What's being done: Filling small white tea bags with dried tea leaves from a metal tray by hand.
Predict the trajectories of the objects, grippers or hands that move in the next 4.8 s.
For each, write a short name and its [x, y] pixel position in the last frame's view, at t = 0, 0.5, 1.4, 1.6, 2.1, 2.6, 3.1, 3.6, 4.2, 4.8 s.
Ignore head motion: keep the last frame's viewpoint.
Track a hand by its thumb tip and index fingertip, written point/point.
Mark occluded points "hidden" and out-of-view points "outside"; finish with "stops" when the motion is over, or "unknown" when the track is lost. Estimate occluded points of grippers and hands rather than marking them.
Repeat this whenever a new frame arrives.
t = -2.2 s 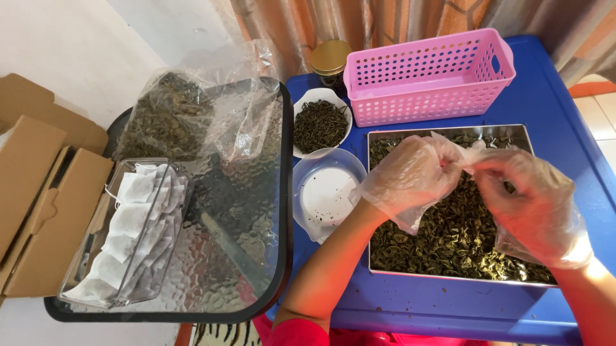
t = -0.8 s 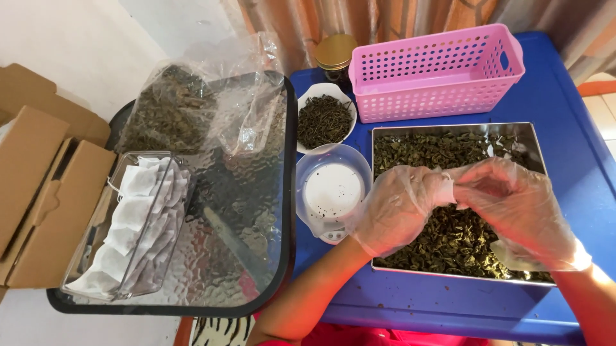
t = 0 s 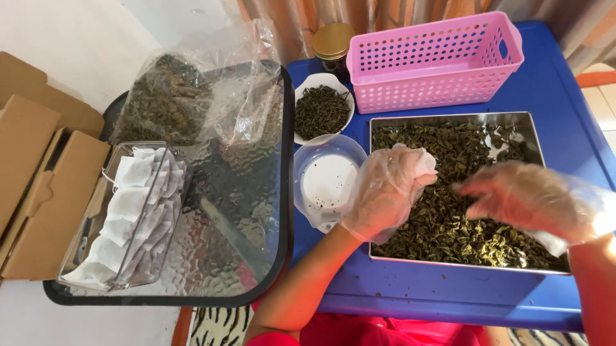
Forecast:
small white tea bag: [424, 164] [429, 170] [440, 180] [436, 179] [434, 180] [435, 183] [430, 184] [440, 182] [438, 183] [431, 183]
pinch of dried tea leaves: hidden [453, 188] [470, 157] [461, 165] [447, 175] [446, 176] [437, 177] [449, 175] [450, 179] hidden
left hand: [435, 175]/[421, 156] [439, 181]/[427, 165] [445, 193]/[439, 174] [448, 189]/[434, 174] [435, 190]/[437, 174] [443, 192]/[436, 182] [436, 194]/[434, 187] [448, 198]/[439, 179] [447, 195]/[438, 176] [435, 197]/[435, 173]
right hand: [467, 217]/[451, 196] [462, 204]/[453, 196] [467, 174]/[477, 155] [461, 181]/[470, 163] [457, 186]/[459, 173] [457, 186]/[455, 171] [443, 207]/[447, 173] [471, 187]/[455, 165] [465, 186]/[465, 168] [435, 207]/[440, 167]

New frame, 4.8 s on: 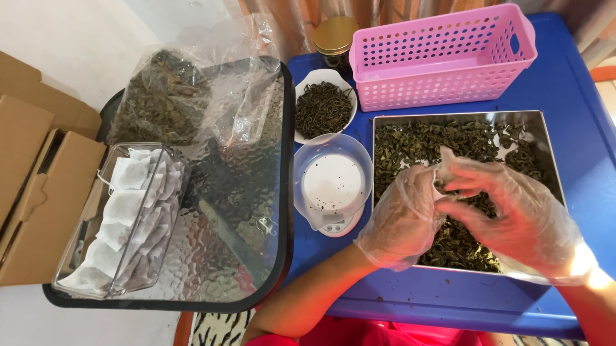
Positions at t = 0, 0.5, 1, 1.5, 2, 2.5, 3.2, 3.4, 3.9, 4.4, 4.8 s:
small white tea bag: [436, 187] [448, 191] [443, 197] [444, 185] [446, 186] [450, 190] [444, 192] [442, 191] [451, 197] [442, 192] [442, 193]
left hand: [439, 201]/[440, 176] [439, 189]/[441, 183] [437, 185]/[438, 190] [431, 180]/[434, 179] [429, 182]/[434, 185] [433, 184]/[438, 185] [431, 185]/[436, 182] [428, 184]/[431, 182] [441, 190]/[444, 184] [425, 182]/[429, 179] [428, 183]/[430, 178]
right hand: [439, 213]/[446, 172] [499, 175]/[459, 158] [462, 197]/[447, 167] [469, 190]/[465, 155] [473, 195]/[478, 146] [468, 196]/[472, 157] [447, 209]/[451, 157] [452, 206]/[461, 151] [467, 198]/[457, 153] [456, 201]/[454, 160] [461, 190]/[461, 160]

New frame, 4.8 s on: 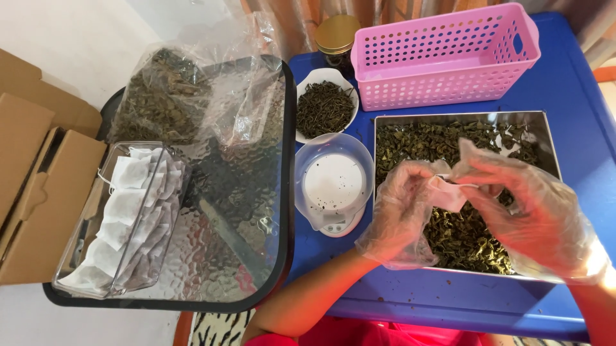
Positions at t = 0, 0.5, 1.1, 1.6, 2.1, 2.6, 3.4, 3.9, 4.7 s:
small white tea bag: [446, 194] [446, 201] [445, 202] [466, 178] [466, 183] [451, 193] [435, 169] [433, 170] [453, 190]
left hand: [431, 184]/[434, 179] [438, 188]/[436, 189] [438, 189]/[436, 191] [452, 200]/[455, 184] [449, 197]/[454, 181] [443, 203]/[447, 197] [436, 186]/[440, 171] [434, 185]/[439, 172] [439, 203]/[445, 175]
right hand: [465, 192]/[466, 161] [453, 214]/[444, 154] [465, 213]/[445, 144] [474, 196]/[473, 136] [466, 196]/[469, 134] [462, 210]/[447, 158] [478, 215]/[460, 195] [467, 231]/[447, 206] [484, 191]/[485, 178]

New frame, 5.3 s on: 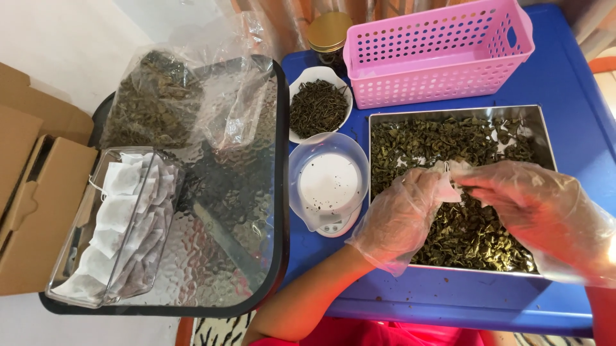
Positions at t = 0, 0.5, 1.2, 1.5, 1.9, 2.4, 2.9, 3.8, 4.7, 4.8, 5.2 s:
small white tea bag: [447, 188] [448, 191] [451, 181] [452, 180] [450, 197] [455, 198] [449, 195] [448, 199] [449, 190] [448, 184] [432, 171]
left hand: [434, 200]/[440, 172] [437, 200]/[444, 172] [453, 201]/[447, 174] [445, 195]/[445, 180] [438, 187]/[441, 189] [440, 191]/[443, 191] [435, 185]/[439, 188] [439, 191]/[440, 182] [446, 206]/[446, 191] [441, 199]/[441, 186] [436, 188]/[436, 169]
right hand: [480, 195]/[461, 179] [474, 187]/[467, 189] [473, 186]/[475, 172] [480, 188]/[470, 182] [463, 201]/[469, 188] [473, 196]/[459, 186] [467, 202]/[455, 190] [466, 206]/[457, 199] [454, 206]/[457, 197] [468, 202]/[468, 183] [461, 221]/[448, 203]

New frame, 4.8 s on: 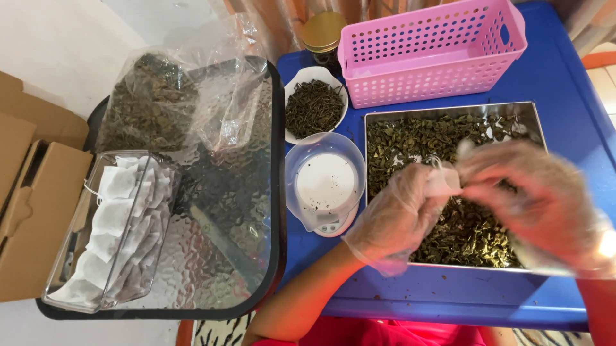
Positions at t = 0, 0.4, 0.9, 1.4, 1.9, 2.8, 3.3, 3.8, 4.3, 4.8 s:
small white tea bag: [443, 183] [427, 170] [439, 178] [445, 187] [448, 189] [452, 178] [449, 188] [426, 169] [425, 175] [425, 175]
left hand: [436, 197]/[436, 185] [431, 187]/[431, 168] [434, 194]/[429, 179] [435, 197]/[441, 166] [440, 200]/[443, 174] [453, 205]/[449, 177] [452, 206]/[451, 190] [429, 185]/[429, 168] stops
right hand: [463, 200]/[463, 181] [457, 219]/[444, 201] [478, 188]/[471, 176] [476, 194]/[467, 174] [470, 193]/[467, 185] [470, 189]/[462, 176] [465, 201]/[460, 185] [487, 207]/[476, 197] [479, 206]/[467, 208] [487, 214]/[467, 211]

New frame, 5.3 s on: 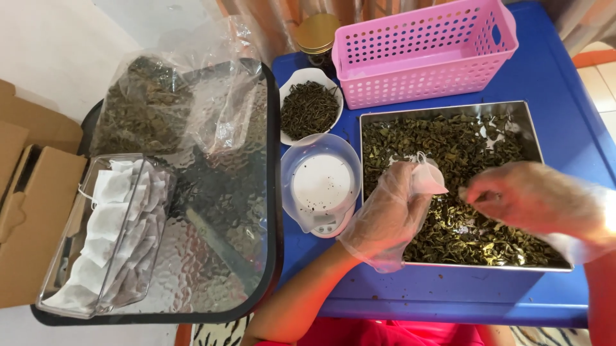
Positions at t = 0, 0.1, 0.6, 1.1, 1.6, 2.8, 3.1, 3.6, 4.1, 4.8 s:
small white tea bag: [427, 179] [431, 184] [439, 191] [436, 190] [432, 184] [431, 200] [433, 201] [446, 188] [440, 189] [434, 209]
left hand: [425, 194]/[423, 174] [425, 197]/[427, 178] [432, 204]/[435, 190] [430, 202]/[433, 188] [429, 196]/[428, 179] [426, 185]/[422, 194] [429, 194]/[426, 197] [441, 199]/[447, 195] [435, 195]/[443, 189] [422, 191]/[417, 201]
right hand: [477, 207]/[464, 206] [483, 201]/[474, 192] [462, 190]/[457, 179] [463, 189]/[454, 179] [443, 209]/[440, 182] [450, 205]/[443, 189] [448, 212]/[436, 204] [474, 184]/[462, 179] [461, 197]/[462, 187] [450, 198]/[448, 186]

